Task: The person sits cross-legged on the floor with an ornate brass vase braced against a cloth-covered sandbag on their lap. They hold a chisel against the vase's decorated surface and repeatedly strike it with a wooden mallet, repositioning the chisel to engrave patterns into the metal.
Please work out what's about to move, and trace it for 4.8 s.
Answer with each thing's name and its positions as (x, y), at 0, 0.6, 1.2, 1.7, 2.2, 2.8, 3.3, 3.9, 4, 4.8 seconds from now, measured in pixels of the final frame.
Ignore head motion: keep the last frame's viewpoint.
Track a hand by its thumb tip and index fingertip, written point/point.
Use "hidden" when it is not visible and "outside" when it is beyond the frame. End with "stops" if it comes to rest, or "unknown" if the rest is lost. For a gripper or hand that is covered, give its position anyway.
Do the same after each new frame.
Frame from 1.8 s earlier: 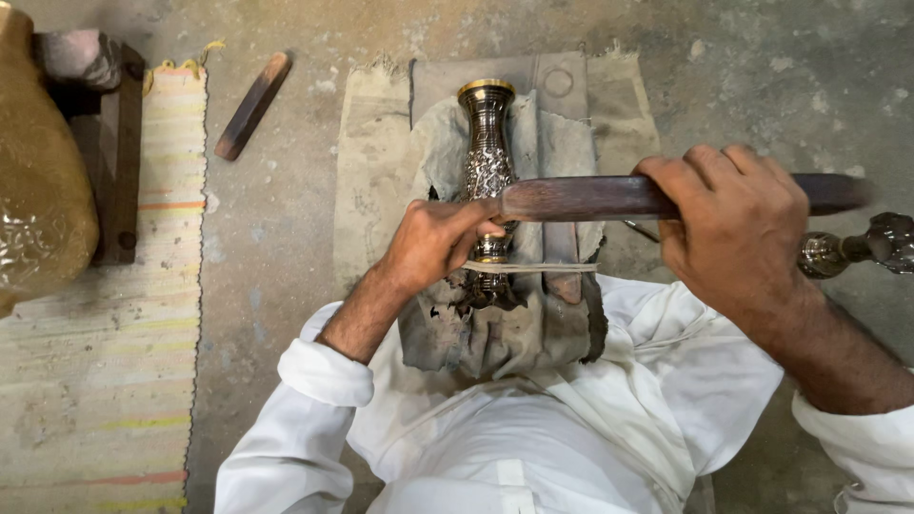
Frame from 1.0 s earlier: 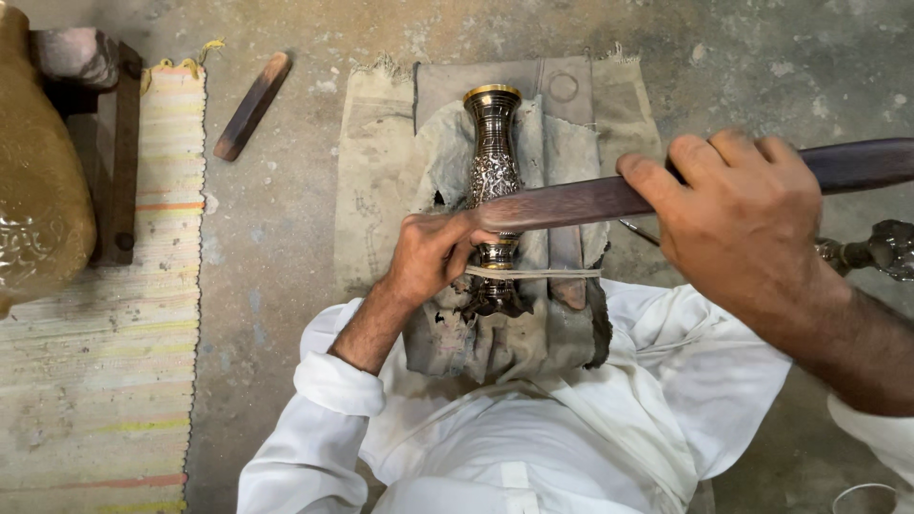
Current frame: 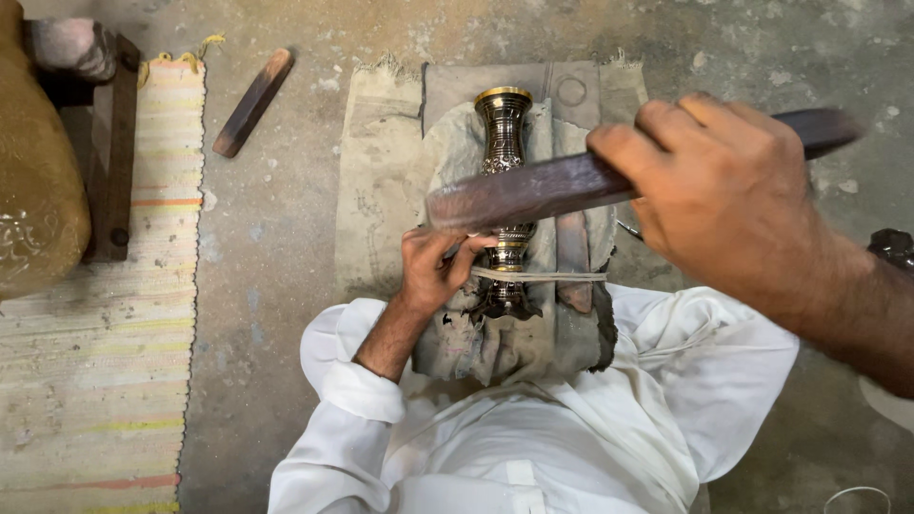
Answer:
long dark wooden mallet stick: (643, 168) (661, 143) (639, 189) (638, 290) (682, 226) (668, 235) (670, 226) (665, 245) (687, 224) (648, 236)
small wooden-handled chisel: (457, 243) (453, 239) (432, 200) (558, 198) (561, 203) (559, 202) (560, 203) (560, 206) (561, 206) (548, 202)
left hand: (472, 234)/(473, 234) (468, 233)/(470, 231) (446, 217)/(435, 193) (555, 220)/(562, 187) (550, 220)/(557, 185) (548, 219)/(558, 186) (549, 223)/(557, 189) (542, 220)/(561, 190) (545, 226)/(561, 195) (545, 224)/(549, 192)
right hand: (619, 171)/(603, 144) (596, 153)/(580, 135) (630, 224)/(648, 195) (618, 296)/(605, 276) (638, 253)/(659, 234) (647, 248)/(667, 222) (648, 241)/(669, 221) (646, 250)/(668, 231) (648, 248)/(671, 231) (630, 262)/(648, 240)

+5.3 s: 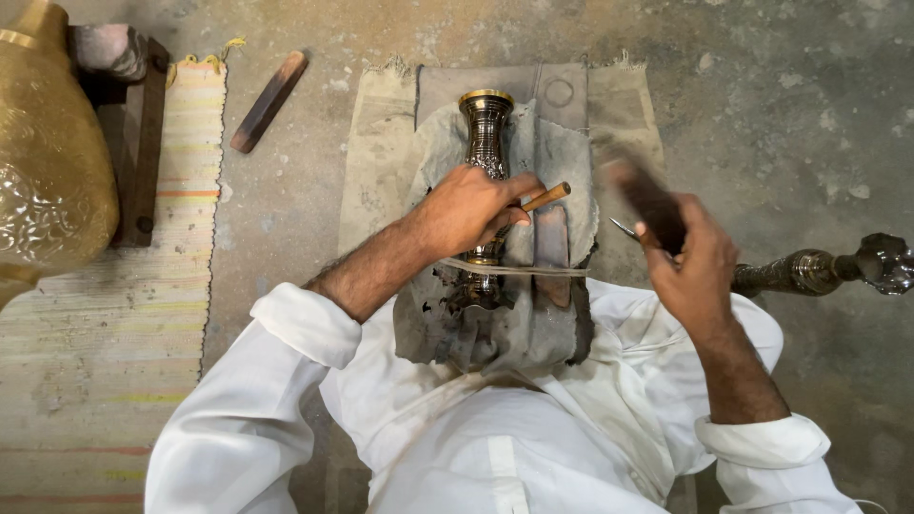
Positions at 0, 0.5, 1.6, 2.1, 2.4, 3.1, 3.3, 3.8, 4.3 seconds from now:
long dark wooden mallet stick: (660, 214) (681, 207) (666, 200) (698, 190) (666, 197) (708, 189) (695, 209) (711, 189) (646, 219)
small wooden-handled chisel: (536, 203) (538, 203) (535, 189) (524, 202) (527, 201) (532, 204) (532, 205) (528, 189) (511, 194)
left hand: (531, 219)/(532, 194) (530, 221)/(534, 194) (529, 211)/(533, 183) (522, 222)/(523, 192) (524, 220)/(527, 192) (525, 220)/(530, 194) (525, 222)/(532, 193) (524, 210)/(529, 179) (508, 217)/(509, 182)
right hand: (643, 233)/(665, 206) (638, 237)/(653, 212) (652, 227)/(664, 195) (639, 212)/(665, 199) (653, 218)/(675, 186) (649, 216)/(677, 201) (654, 227)/(681, 208) (665, 216)/(694, 195) (636, 240)/(651, 212)

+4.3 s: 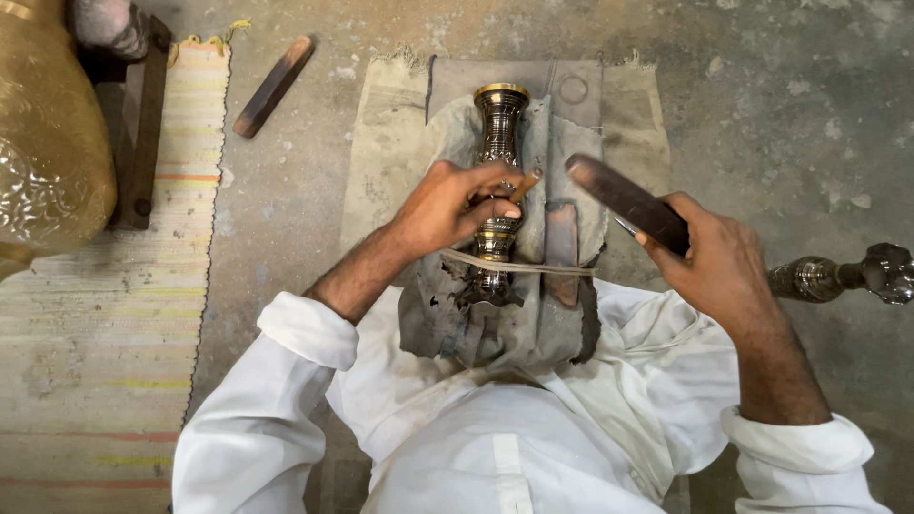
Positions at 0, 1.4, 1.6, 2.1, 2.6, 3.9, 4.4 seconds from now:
long dark wooden mallet stick: (654, 220) (693, 181) (675, 193) (694, 180) (687, 147) (692, 168) (671, 165)
small wooden-handled chisel: (521, 190) (527, 202) (528, 202) (522, 185) (521, 179) (501, 200) (510, 203)
left hand: (517, 213)/(520, 178) (515, 216)/(525, 189) (517, 217)/(528, 190) (519, 207)/(522, 176) (518, 205)/(519, 171) (484, 210)/(509, 190) (481, 213)/(509, 192)
right hand: (643, 241)/(659, 214) (667, 199)/(694, 172) (670, 203)/(692, 183) (680, 198)/(706, 179) (679, 175)/(697, 141) (665, 171)/(663, 149) (663, 172)/(670, 144)

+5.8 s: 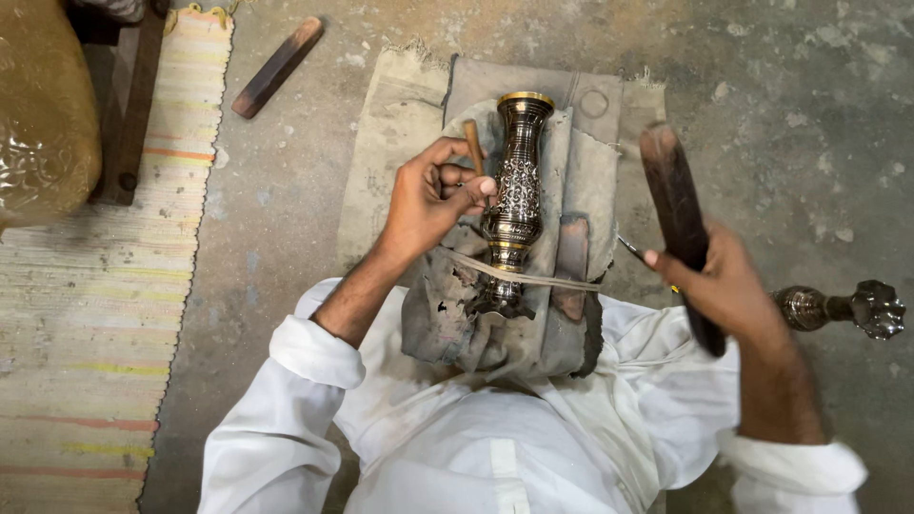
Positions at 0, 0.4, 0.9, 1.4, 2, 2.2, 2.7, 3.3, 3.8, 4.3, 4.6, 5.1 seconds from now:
long dark wooden mallet stick: (683, 236) (633, 301) (673, 206) (680, 177) (686, 170) (677, 182) (677, 174) (689, 164) (677, 188) (679, 179) (693, 140) (677, 173)
small wooden-handled chisel: (477, 160) (567, 181) (564, 178) (560, 178) (561, 182) (560, 178) (560, 177) (560, 180) (559, 179) (555, 178) (551, 179) (544, 180)
left hand: (488, 182)/(482, 158) (563, 208)/(565, 175) (558, 208)/(561, 171) (555, 205)/(559, 174) (551, 211)/(556, 174) (551, 209)/(555, 170) (553, 209)/(556, 176) (553, 208)/(553, 178) (550, 209)/(550, 180) (550, 207)/(549, 177) (546, 210)/(545, 179) (542, 209)/(542, 177)
right hand: (641, 257)/(656, 231) (613, 306)/(601, 290) (661, 227)/(679, 205) (658, 214)/(679, 188) (661, 204)/(683, 180) (660, 206)/(681, 182) (658, 211)/(677, 188) (661, 199)/(683, 177) (664, 204)/(679, 178) (667, 193)/(687, 174) (661, 185)/(684, 163) (665, 183)/(678, 158)

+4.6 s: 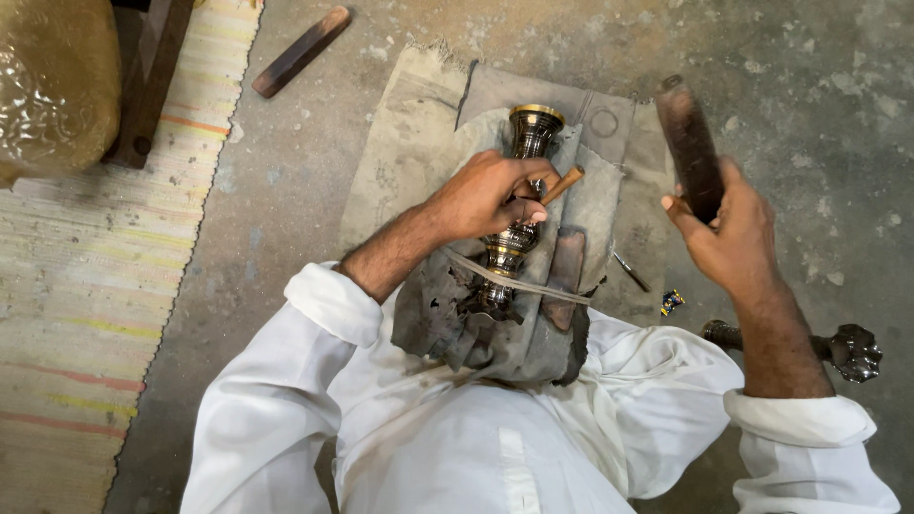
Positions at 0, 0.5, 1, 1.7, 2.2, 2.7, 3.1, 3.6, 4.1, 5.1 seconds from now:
long dark wooden mallet stick: (697, 168) (677, 198) (681, 187) (684, 156) (675, 171) (672, 167) (679, 157) (680, 142) (675, 198) (602, 337)
small wooden-handled chisel: (556, 190) (548, 190) (541, 188) (531, 188) (526, 187) (518, 184) (514, 183) (507, 182) (456, 238) (448, 238)
left hand: (547, 220)/(550, 190) (543, 218)/(547, 187) (533, 213)/(542, 182) (524, 213)/(532, 180) (517, 214)/(524, 183) (511, 207)/(522, 177) (503, 210)/(512, 184) (504, 205)/(514, 175) (463, 253)/(473, 241) (436, 260)/(457, 231)
right hand: (661, 209)/(686, 189) (665, 207)/(680, 184) (665, 200)/(686, 180) (665, 185)/(684, 163) (665, 184)/(672, 156) (655, 176)/(658, 151) (657, 168)/(659, 134) (660, 155)/(656, 114) (644, 232)/(660, 216) (577, 324)/(579, 321)

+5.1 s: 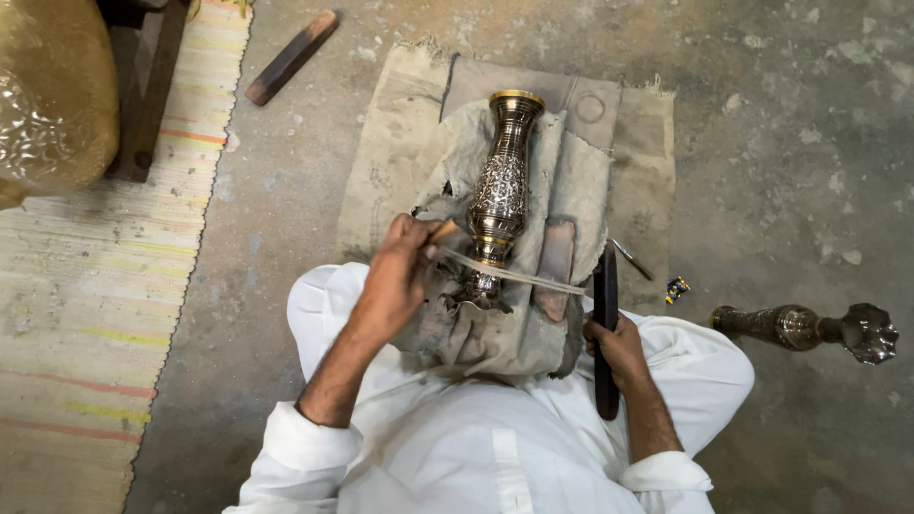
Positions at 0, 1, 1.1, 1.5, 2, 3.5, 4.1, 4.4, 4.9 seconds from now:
long dark wooden mallet stick: (606, 328) (612, 326) (620, 320) (624, 268) (654, 229) (665, 252) (655, 242) (661, 214) (674, 214)
small wooden-handled chisel: (438, 234) (519, 216) (524, 222) (526, 226) (527, 221) (525, 223) (497, 221) stops
left hand: (428, 257)/(447, 227) (513, 242)/(520, 203) (520, 245)/(527, 208) (521, 247)/(529, 211) (522, 243)/(529, 207) (518, 242)/(530, 210) (501, 240)/(511, 207) (495, 235)/(506, 198) (491, 235)/(510, 202)
right hand: (579, 316)/(581, 313) (586, 308)/(587, 305) (594, 308)/(599, 300) (602, 288)/(613, 266) (652, 249)/(654, 200) (664, 265)/(670, 224) (632, 251)/(652, 231) (654, 220)/(656, 198) (656, 220)/(651, 194)

